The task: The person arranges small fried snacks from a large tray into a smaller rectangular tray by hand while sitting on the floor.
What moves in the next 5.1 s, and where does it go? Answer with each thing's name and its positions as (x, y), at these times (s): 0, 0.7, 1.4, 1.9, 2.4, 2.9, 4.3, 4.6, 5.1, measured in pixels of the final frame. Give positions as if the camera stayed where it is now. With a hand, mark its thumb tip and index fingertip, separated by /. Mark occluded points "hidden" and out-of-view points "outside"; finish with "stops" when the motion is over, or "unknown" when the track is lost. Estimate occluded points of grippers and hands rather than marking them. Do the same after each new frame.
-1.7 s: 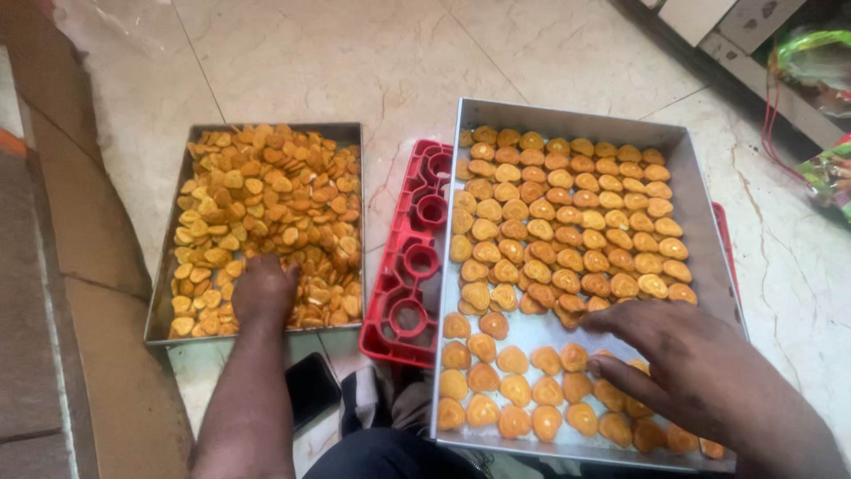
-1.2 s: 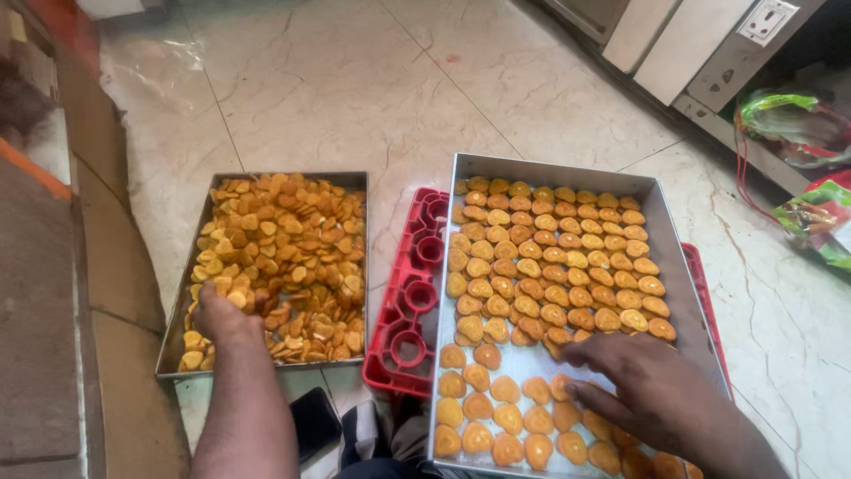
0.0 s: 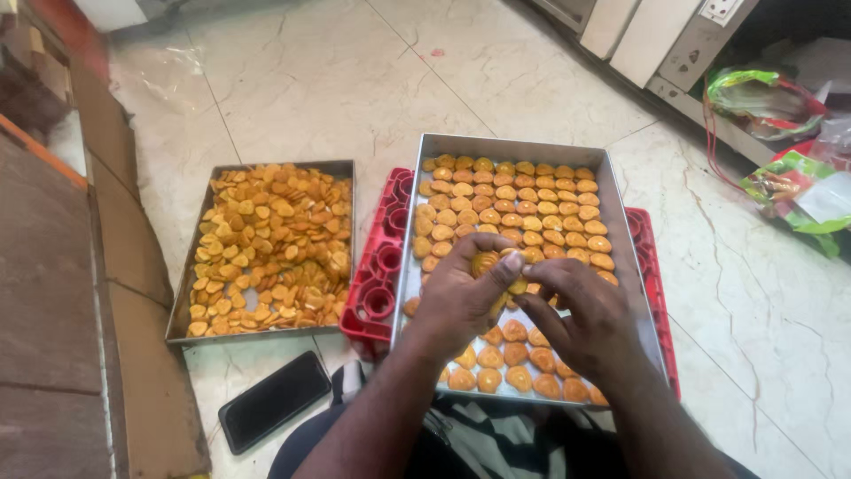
handful of fried snacks: (491, 273) (385, 245) (383, 246) (384, 249) (389, 247) (445, 277) (442, 276) (472, 296) (445, 288)
heart-shaped fried snack: (517, 283) (501, 292) (427, 307) (432, 318) (456, 314) stops
left hand: (514, 254)/(513, 247) (356, 206)/(379, 208) (378, 216)/(372, 212) (380, 215)/(376, 212) (397, 221)/(390, 215) (477, 277)/(483, 277) (435, 236)/(443, 245) (463, 253)/(471, 263) (435, 241)/(438, 245)
right hand: (521, 299)/(532, 273) (526, 293)/(529, 268) (463, 306)/(465, 291) (457, 316)/(470, 305) (475, 300)/(476, 291) (497, 294)/(498, 274) (488, 308)/(492, 289) (478, 334)/(476, 295) (534, 309)/(545, 299)

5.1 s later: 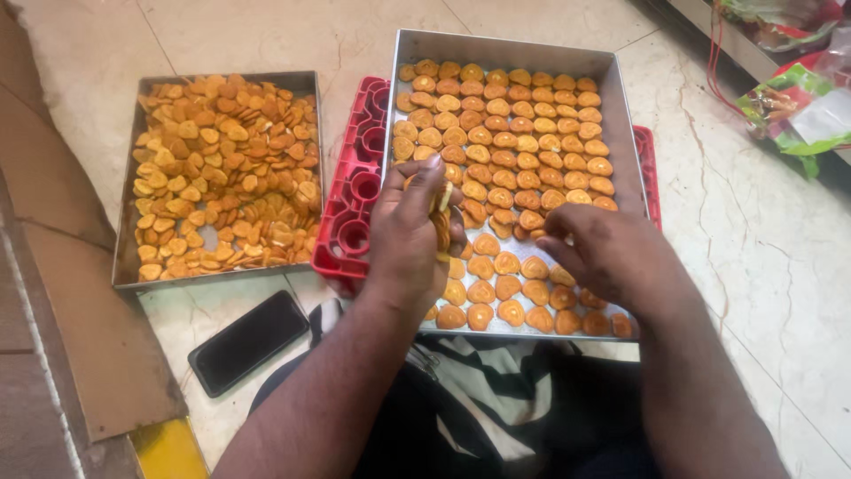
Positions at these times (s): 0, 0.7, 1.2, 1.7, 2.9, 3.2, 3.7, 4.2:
handful of fried snacks: (443, 220) (449, 220) (451, 223) (454, 221) (473, 216) (248, 169) (490, 241) (480, 247)
heart-shaped fried snack: hidden hidden hidden hidden hidden hidden (500, 227) (568, 213)
left hand: (433, 162)/(435, 168) (443, 167)/(445, 173) (449, 169)/(450, 173) (456, 170)/(454, 177) (509, 201)/(503, 204) (218, 121)/(228, 109) (474, 181)/(498, 205) (492, 185)/(494, 212)
right hand: (541, 244)/(552, 232) (523, 259)/(536, 249) (528, 260)/(532, 248) (530, 261)/(526, 249) (509, 242)/(520, 214) (521, 227)/(530, 207) (512, 254)/(522, 209) (573, 228)/(570, 198)

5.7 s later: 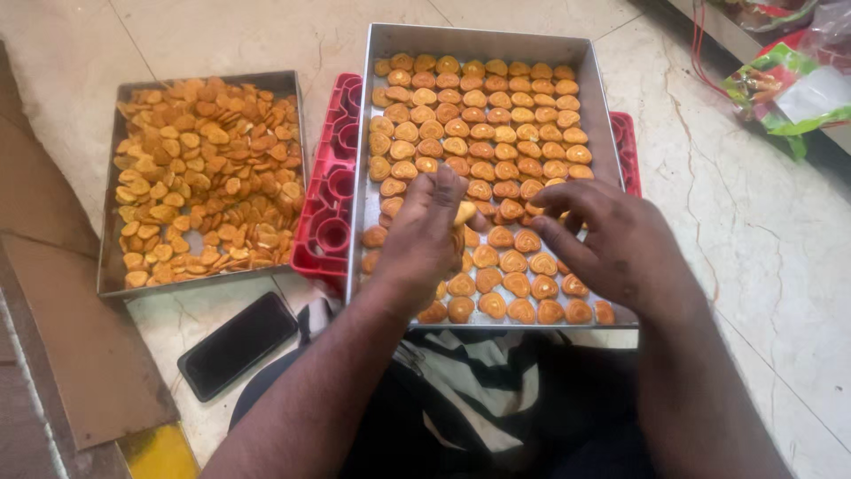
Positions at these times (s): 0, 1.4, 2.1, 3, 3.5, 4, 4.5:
handful of fried snacks: (460, 226) (477, 239) (461, 230) (457, 237) (460, 251) (464, 252) (468, 251)
heart-shaped fried snack: hidden hidden hidden hidden (478, 247) (604, 214) (595, 236)
left hand: (447, 169)/(464, 189) (524, 234)/(508, 242) (509, 217)/(490, 234) (411, 174)/(467, 197) (438, 181)/(465, 199) (479, 200)/(473, 220) (486, 203)/(475, 223)
right hand: (536, 224)/(540, 200) (555, 237)/(559, 217) (559, 239)/(559, 229) (463, 276)/(472, 238) (479, 265)/(487, 241) (614, 224)/(616, 212) (596, 232)/(598, 230)

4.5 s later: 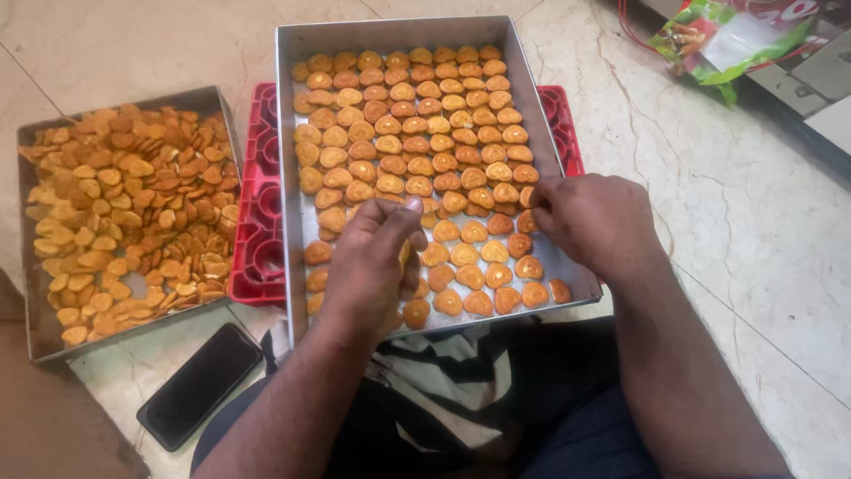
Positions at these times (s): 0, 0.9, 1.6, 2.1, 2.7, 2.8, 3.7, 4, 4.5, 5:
handful of fried snacks: (404, 255) (400, 261) hidden hidden hidden hidden (410, 265) (420, 273) hidden hidden
heart-shaped fried snack: hidden (412, 235) (517, 198) (547, 241) (542, 239) (541, 238) (538, 239) (537, 233) (536, 223) (536, 223)
heart-shaped fried snack: hidden hidden hidden hidden hidden hidden (409, 242) (420, 247) (554, 220) (552, 266)
left hand: (413, 203)/(407, 225) (326, 185)/(407, 199) (437, 212)/(441, 222) (446, 213)/(444, 227) (437, 208)/(436, 225) (436, 209)/(434, 224) (392, 193)/(409, 207) (382, 190)/(416, 203) (445, 220)/(448, 224) (455, 229)/(436, 230)
right hand: (537, 211)/(539, 208) (476, 232)/(480, 211) (523, 213)/(522, 194) (550, 237)/(557, 219) (549, 248)/(555, 234) (550, 246)/(555, 233) (546, 245)/(548, 230) (517, 233)/(526, 210) (562, 228)/(546, 202) (555, 266)/(537, 250)

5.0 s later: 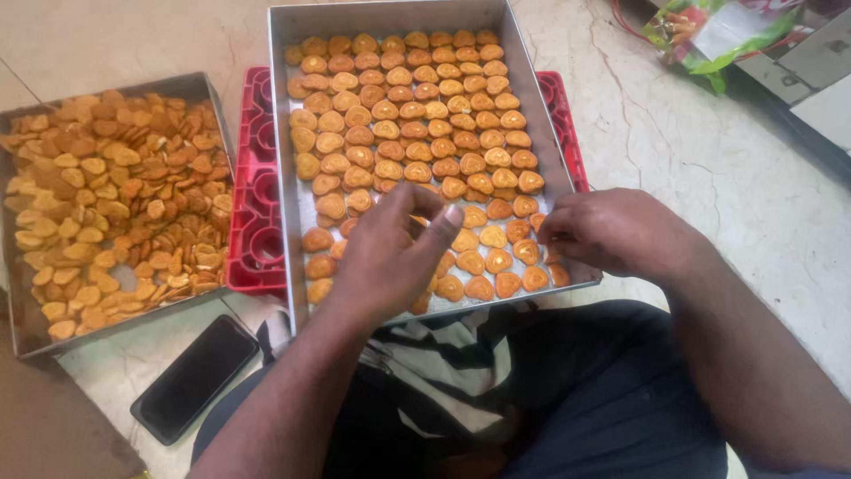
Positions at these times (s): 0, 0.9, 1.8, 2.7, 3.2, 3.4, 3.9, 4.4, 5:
handful of fried snacks: hidden hidden hidden hidden hidden (120, 230) (94, 160) (315, 200) (165, 194)
heart-shaped fried snack: hidden hidden hidden hidden hidden hidden hidden (375, 226) (323, 285)
left hand: (457, 212)/(437, 214) (439, 285)/(415, 256) (424, 276)/(429, 277) (185, 236)/(150, 222) (175, 225)/(160, 230) (119, 208)/(119, 215) (37, 109)/(53, 118) (289, 147)/(297, 131) (114, 148)/(130, 154)
right hand: (556, 250)/(537, 234) (536, 253)/(522, 239) (533, 204)/(544, 203) (486, 275)/(482, 246) (496, 280)/(493, 254) (497, 276)/(494, 254) (450, 274)/(450, 249) (376, 248)/(387, 229) (318, 294)/(316, 276)

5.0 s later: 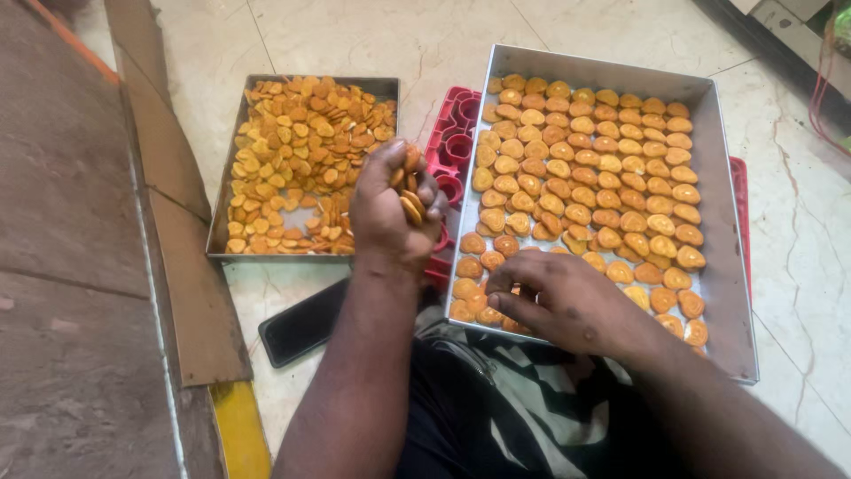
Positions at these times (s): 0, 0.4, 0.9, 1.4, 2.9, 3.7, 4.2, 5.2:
handful of fried snacks: (408, 186) (415, 187) (425, 188) (454, 193) (451, 188) (464, 218) (475, 193) (482, 208)
heart-shaped fried snack: (495, 293) (462, 300) (457, 318) (456, 317) (456, 317) (456, 317) hidden hidden
heart-shaped fried snack: hidden hidden hidden hidden hidden hidden (502, 222) (519, 310)
left hand: (393, 145)/(399, 152) (403, 146)/(407, 142) (418, 148)/(417, 142) (487, 181)/(483, 179) (480, 168)/(472, 178) (453, 158)/(464, 173) (485, 163)/(490, 175) (481, 165)/(481, 182)
right hand: (496, 299)/(493, 283) (464, 318)/(463, 287) (467, 328)/(451, 303) (488, 270)/(493, 260) (498, 313)/(485, 302) (484, 282)/(485, 274) (491, 247)/(499, 211) (525, 311)/(524, 292)

